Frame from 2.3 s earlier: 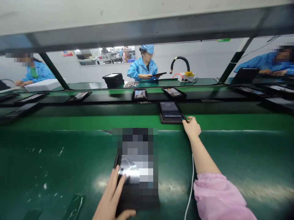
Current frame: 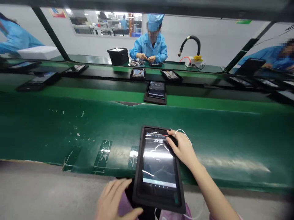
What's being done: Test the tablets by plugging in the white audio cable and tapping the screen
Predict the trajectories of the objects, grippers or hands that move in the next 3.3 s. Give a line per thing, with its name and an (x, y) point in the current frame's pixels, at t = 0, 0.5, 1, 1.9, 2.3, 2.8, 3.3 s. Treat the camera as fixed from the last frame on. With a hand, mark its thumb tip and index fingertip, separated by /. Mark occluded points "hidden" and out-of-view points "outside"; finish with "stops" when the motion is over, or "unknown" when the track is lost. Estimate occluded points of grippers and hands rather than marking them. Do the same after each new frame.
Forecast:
black tablet: (159, 165) (159, 165) (162, 148) (169, 146) (169, 146) (165, 147) (162, 139)
black foam tray: (159, 169) (159, 165) (155, 131) stops
white audio cable: (183, 134) (182, 132) (201, 121) (180, 113) (174, 112) (178, 128) (162, 99)
left hand: (141, 206)/(134, 177) (149, 200)/(137, 164) (154, 178)/(145, 147) (139, 153)/(141, 150) (138, 152)/(141, 150) (139, 152)/(142, 150) (143, 130)/(147, 136)
right hand: (168, 136)/(167, 134) (170, 136)/(171, 134) (201, 123)/(196, 116) (201, 126)/(199, 117) (192, 122)/(187, 118) (190, 126)/(183, 140) (196, 113)/(172, 118)

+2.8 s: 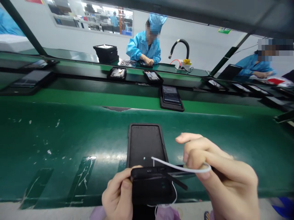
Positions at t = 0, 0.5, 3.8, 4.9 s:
black tablet: (158, 176) (154, 159) (148, 144) (147, 144)
white audio cable: (177, 167) (153, 110) (165, 186) (163, 189)
left hand: (127, 178)/(131, 171) (132, 148)/(136, 152) (150, 156)/(134, 135) (152, 165)/(134, 136)
right hand: (193, 161)/(182, 177) (194, 129)/(166, 131) outside (193, 214)/(183, 209)

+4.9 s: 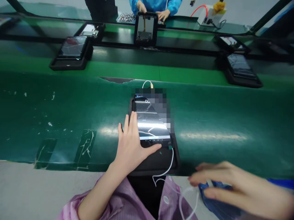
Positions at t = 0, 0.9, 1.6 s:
black tablet: (153, 120) (151, 109) (151, 127)
white audio cable: (169, 167) (146, 82) (157, 81)
left hand: (156, 142)/(136, 111) (153, 145)/(137, 113) (136, 140)/(131, 126)
right hand: (202, 193)/(190, 187) (146, 84)/(152, 90) (157, 70)/(162, 76)

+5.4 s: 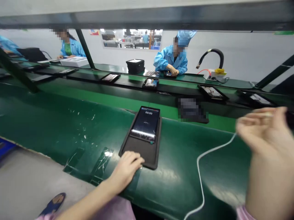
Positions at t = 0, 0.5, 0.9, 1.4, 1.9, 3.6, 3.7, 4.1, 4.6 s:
black tablet: (145, 123) (139, 156) (142, 152) (143, 151) (143, 152) (145, 155) (145, 156) (145, 159) (145, 152)
black foam tray: (142, 139) (141, 180) (144, 178) stops
white audio cable: hidden (185, 184) (182, 182) (182, 181) (182, 181) hidden (182, 179) (181, 182) (179, 186)
left hand: (140, 162)/(144, 163) (134, 182)/(135, 164) (137, 180)/(129, 149) (136, 178)/(129, 148) (136, 177)/(129, 149) (135, 176)/(129, 149) (135, 175)/(129, 149) (137, 178)/(132, 147) (143, 174)/(136, 144)

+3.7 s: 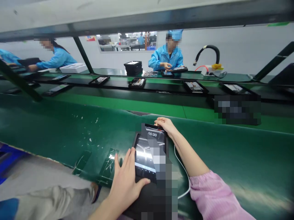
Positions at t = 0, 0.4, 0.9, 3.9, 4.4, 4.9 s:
black tablet: (150, 153) (151, 154) (152, 149) (154, 146) (153, 147) (151, 147)
white audio cable: (187, 174) (187, 176) (190, 182) hidden hidden (191, 187)
left hand: (142, 174)/(134, 148) (143, 176)/(137, 147) (150, 172)/(140, 143) (149, 156)/(140, 140) (148, 157)/(140, 140) (147, 156)/(142, 140)
right hand: (154, 116)/(154, 119) (154, 117)/(154, 119) (187, 207)/(180, 209) unknown

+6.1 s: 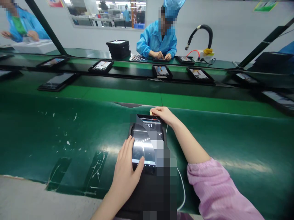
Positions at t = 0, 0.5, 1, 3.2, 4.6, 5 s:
black tablet: (148, 144) (145, 148) (145, 148) hidden (147, 148) (146, 155)
black foam tray: (147, 169) (147, 169) (147, 169) (147, 169) (150, 171) (147, 179)
white audio cable: (180, 174) (178, 174) (178, 174) hidden (183, 182) (183, 142)
left hand: (140, 155)/(134, 138) (142, 145)/(147, 135) (163, 150)/(163, 140) (119, 158)/(118, 147) (142, 181)/(144, 161) (149, 213)/(142, 180)

